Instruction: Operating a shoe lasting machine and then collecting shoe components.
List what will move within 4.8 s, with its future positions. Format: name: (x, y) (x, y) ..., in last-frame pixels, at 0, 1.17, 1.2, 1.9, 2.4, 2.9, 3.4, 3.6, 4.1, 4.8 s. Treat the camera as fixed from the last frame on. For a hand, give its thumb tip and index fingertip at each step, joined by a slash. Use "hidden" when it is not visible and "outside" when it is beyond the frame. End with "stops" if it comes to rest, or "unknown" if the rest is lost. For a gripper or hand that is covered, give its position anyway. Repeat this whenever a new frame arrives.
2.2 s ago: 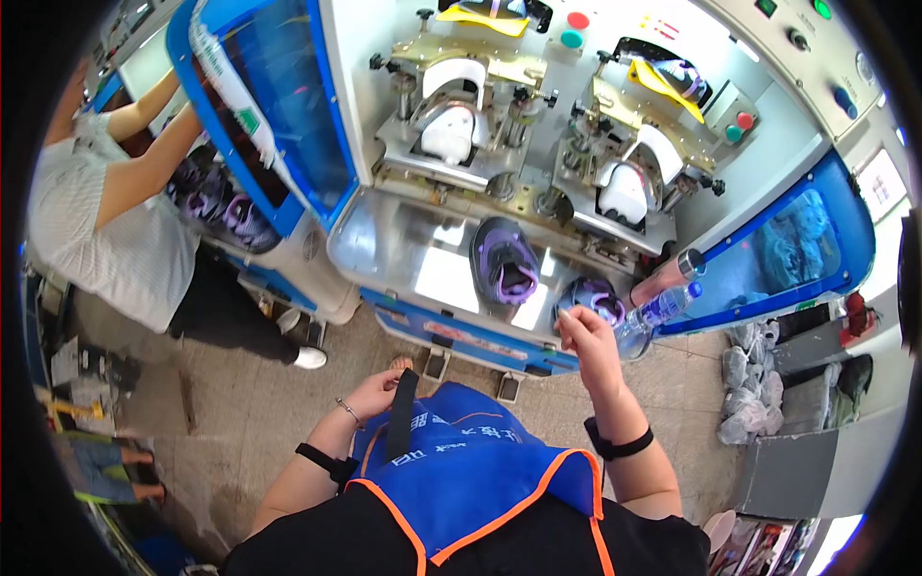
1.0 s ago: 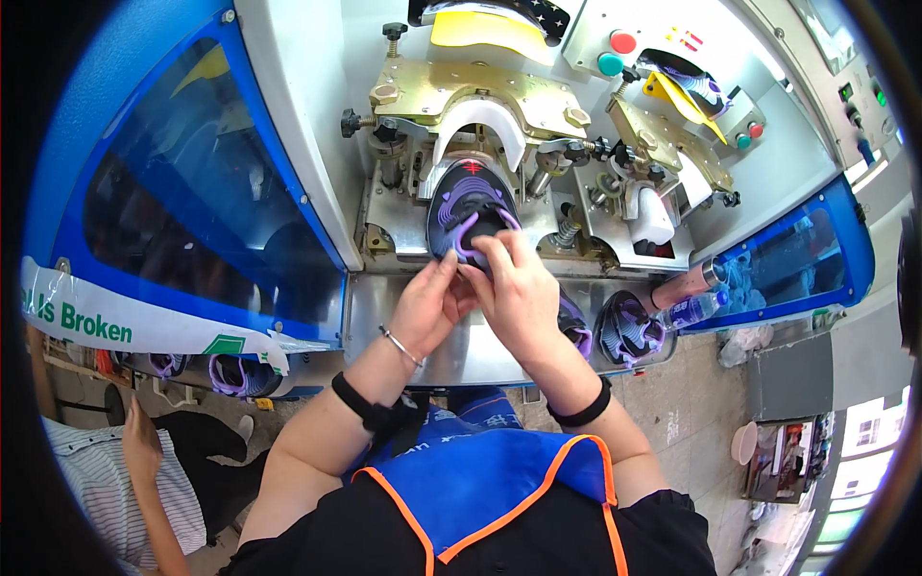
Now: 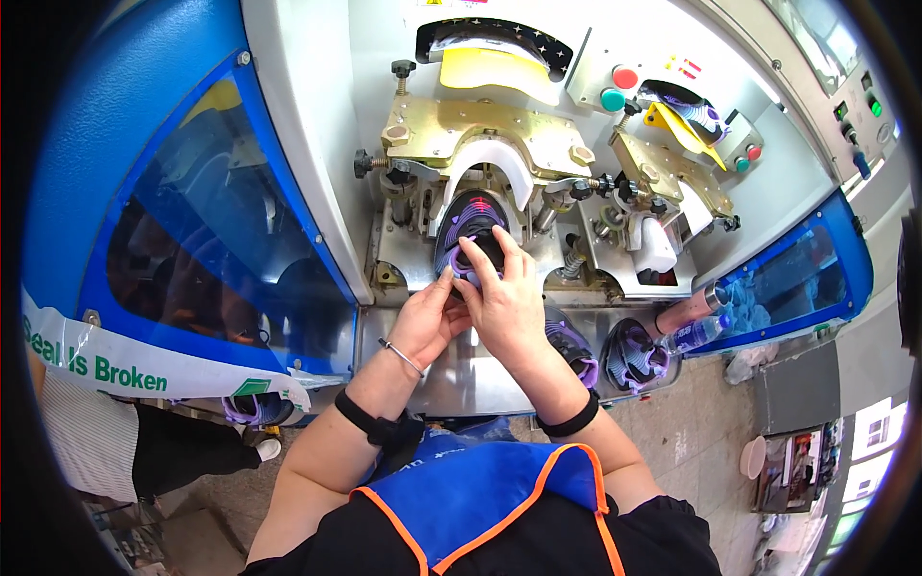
black and purple shoe upper: (471, 233) (480, 248) (482, 250) (478, 245) (477, 253) (475, 252) (484, 248) stops
black and purple shoe upper: (691, 111) (691, 111) (691, 111) (691, 111) (691, 111) (691, 111) (691, 111) (691, 111) (691, 111) (697, 141)
black and purple shoe upper: (571, 353) (571, 353) (571, 353) (568, 328) (520, 57) (501, 45) stops
left hand: (443, 270)/(468, 274) (438, 287)/(456, 293) (439, 287)/(457, 293) (435, 279)/(459, 293) (442, 291)/(461, 299) (440, 290)/(460, 297) (422, 299)/(450, 315) (442, 333)/(457, 353) (593, 386)/(597, 393) (597, 391)/(599, 395)
right hand: (465, 283)/(468, 240) (459, 305)/(470, 263) (463, 308)/(473, 265) (599, 356)/(608, 349) (534, 59)/(545, 55) (570, 118)/(580, 127) (724, 263)/(714, 282) (667, 337)/(672, 344) (715, 239)/(713, 237) (701, 167)/(698, 163)

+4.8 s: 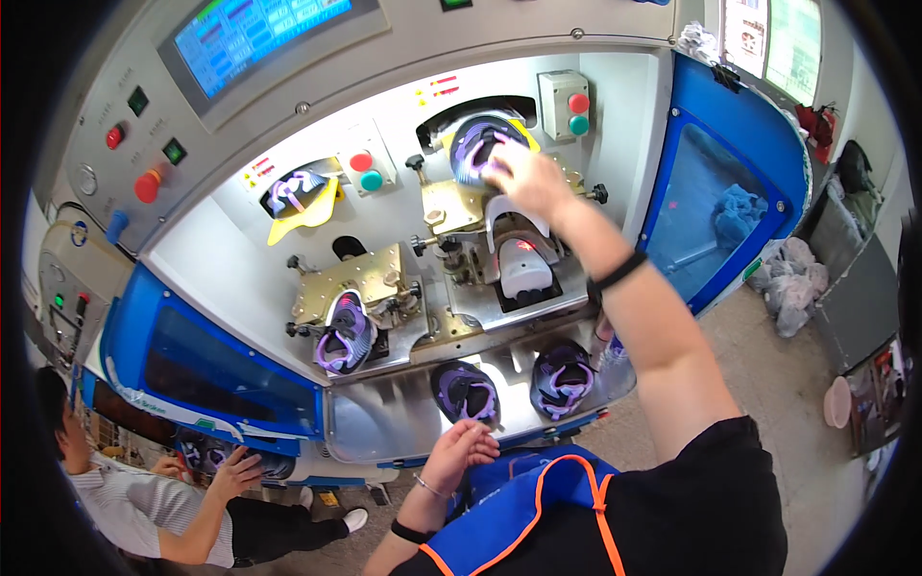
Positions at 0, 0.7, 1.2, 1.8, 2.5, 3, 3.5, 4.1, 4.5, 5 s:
black and purple shoe upper: (486, 150) (513, 269) (514, 270) (515, 268) (522, 274) (527, 279) stops
black and purple shoe upper: (562, 379) (562, 379) (562, 379) (562, 379) (562, 379) (572, 370) (498, 146) (476, 123) stops
left hand: (475, 427)/(485, 431) (518, 311)/(529, 316) (517, 305)/(532, 310) (515, 303)/(529, 307) (520, 316)/(532, 321) (521, 308)/(528, 317) (521, 305)/(530, 317) (524, 310)/(531, 321) (517, 316)/(526, 325) (469, 465)/(475, 475)
right hand: (485, 177)/(493, 171) (509, 297)/(511, 268) (509, 292)/(513, 281) (511, 287)/(511, 279) (521, 305)/(517, 284) (581, 400)/(590, 376) (511, 169)/(533, 141) (545, 156)/(546, 140) (558, 252)/(545, 238) (609, 420)/(612, 419)

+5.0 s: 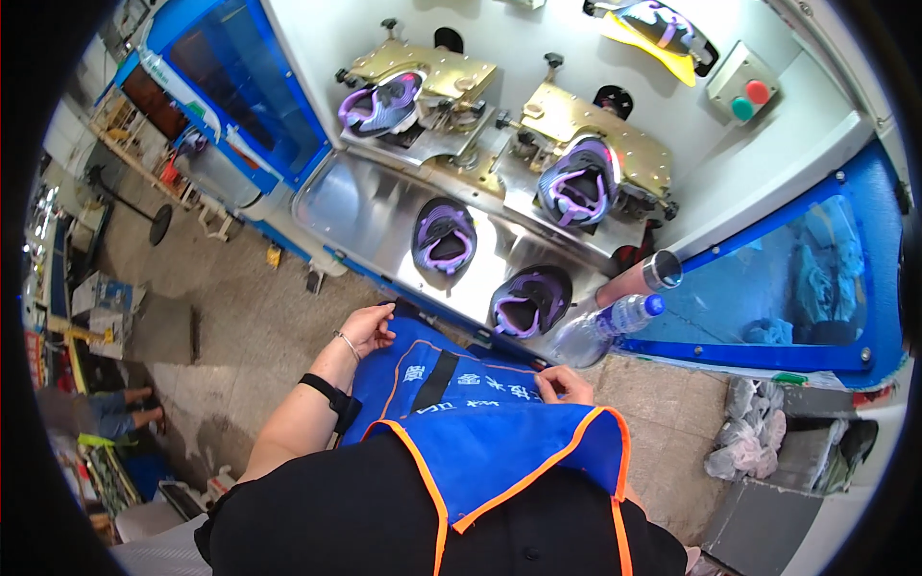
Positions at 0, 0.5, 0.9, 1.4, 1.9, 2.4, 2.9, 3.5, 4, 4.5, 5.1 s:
black and purple shoe upper: (530, 302) (530, 302) (530, 302) (530, 302) (486, 268) (474, 250) stops
left hand: (395, 303)/(393, 317) (355, 320)/(357, 329) (375, 275)/(372, 284) (372, 250)/(384, 226) (368, 277)/(385, 257) (354, 265)/(382, 244) (358, 269)/(382, 246) (354, 273)/(380, 247) (354, 268)/(379, 247) (357, 260)/(380, 245) (356, 260)/(380, 243)
right hand: (539, 376)/(542, 377) (524, 360)/(527, 357) (480, 329)/(484, 326) (420, 268)/(432, 253) (473, 297)/(488, 304) (533, 302)/(533, 311) (569, 312)/(575, 311) (580, 316)/(586, 320) (577, 339)/(584, 335) (578, 371)/(591, 365) (586, 396)/(599, 394)

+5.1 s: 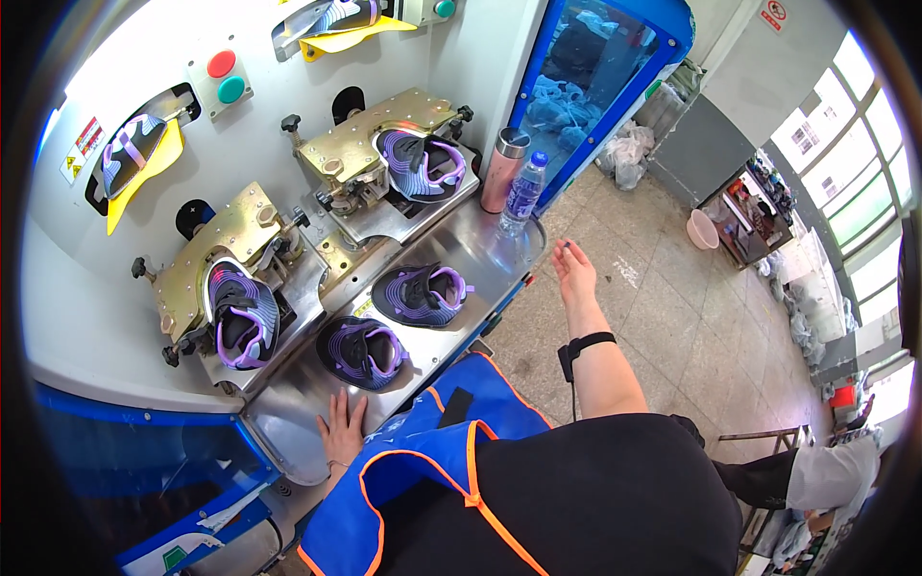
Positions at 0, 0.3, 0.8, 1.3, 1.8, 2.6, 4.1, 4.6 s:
black and purple shoe upper: (241, 315) (241, 315) (241, 315) (241, 315) (241, 315) (292, 441) (279, 436) (279, 436)
black and purple shoe upper: (131, 151) (131, 151) (131, 151) (131, 151) (131, 151) (131, 151) (238, 322) (231, 308)
left hand: (375, 430)/(364, 399) (377, 432)/(363, 400) (374, 431)/(362, 399) (382, 426)/(372, 395) (373, 422)/(363, 390) (307, 462)/(308, 461) (241, 354)/(265, 339) (223, 344)/(252, 335)
right hand: (566, 248)/(566, 239) (572, 249)/(571, 244) (523, 242)/(520, 247) (496, 256)/(501, 256) (285, 349)/(267, 328) (297, 447)/(282, 436) (260, 370)/(254, 344) (249, 350)/(215, 318)

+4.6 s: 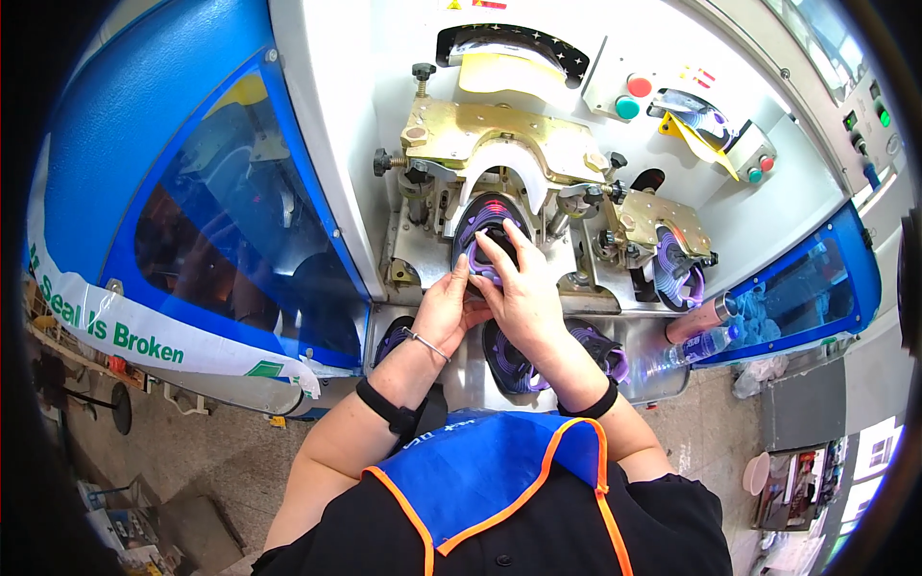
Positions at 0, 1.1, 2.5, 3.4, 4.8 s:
black and purple shoe upper: (676, 269) (676, 269) (676, 269) (677, 271) (656, 349)
black and purple shoe upper: (491, 239) (494, 249) (478, 262) (495, 250) (495, 250)
black and purple shoe upper: (598, 353) (598, 353) (598, 353) (598, 353) (580, 341)
left hand: (459, 255)/(482, 271) (456, 269)/(477, 288) (449, 285)/(465, 298) (448, 308)/(469, 329) (584, 381)/(564, 372)
right hand: (481, 281)/(485, 235) (477, 302)/(483, 253) (525, 92)/(559, 72) (668, 309)/(682, 302) (667, 404)/(674, 394)

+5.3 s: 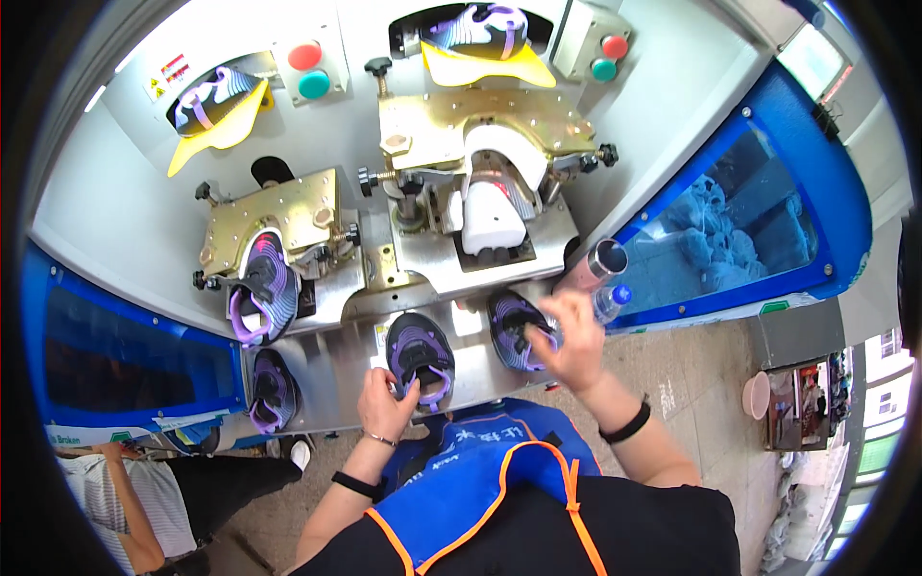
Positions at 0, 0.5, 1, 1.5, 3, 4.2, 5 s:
black and purple shoe upper: (480, 29) (492, 68) (497, 232) (492, 231) (493, 231) stops
black and purple shoe upper: (419, 359) (416, 348) (416, 348) (416, 348) (416, 348) (501, 40) (447, 39)
left hand: (416, 383)/(394, 384) (457, 388)/(444, 390) (483, 275)/(502, 274) (482, 266)/(501, 267) (480, 278)/(500, 284) (360, 389)/(361, 393) (363, 401)/(359, 402)
right hand: (528, 329)/(545, 302) (505, 91)/(518, 79) (505, 284)/(518, 263) (497, 265)/(504, 223) (493, 280)/(503, 237) (501, 59)/(528, 37) (539, 262)/(525, 270)

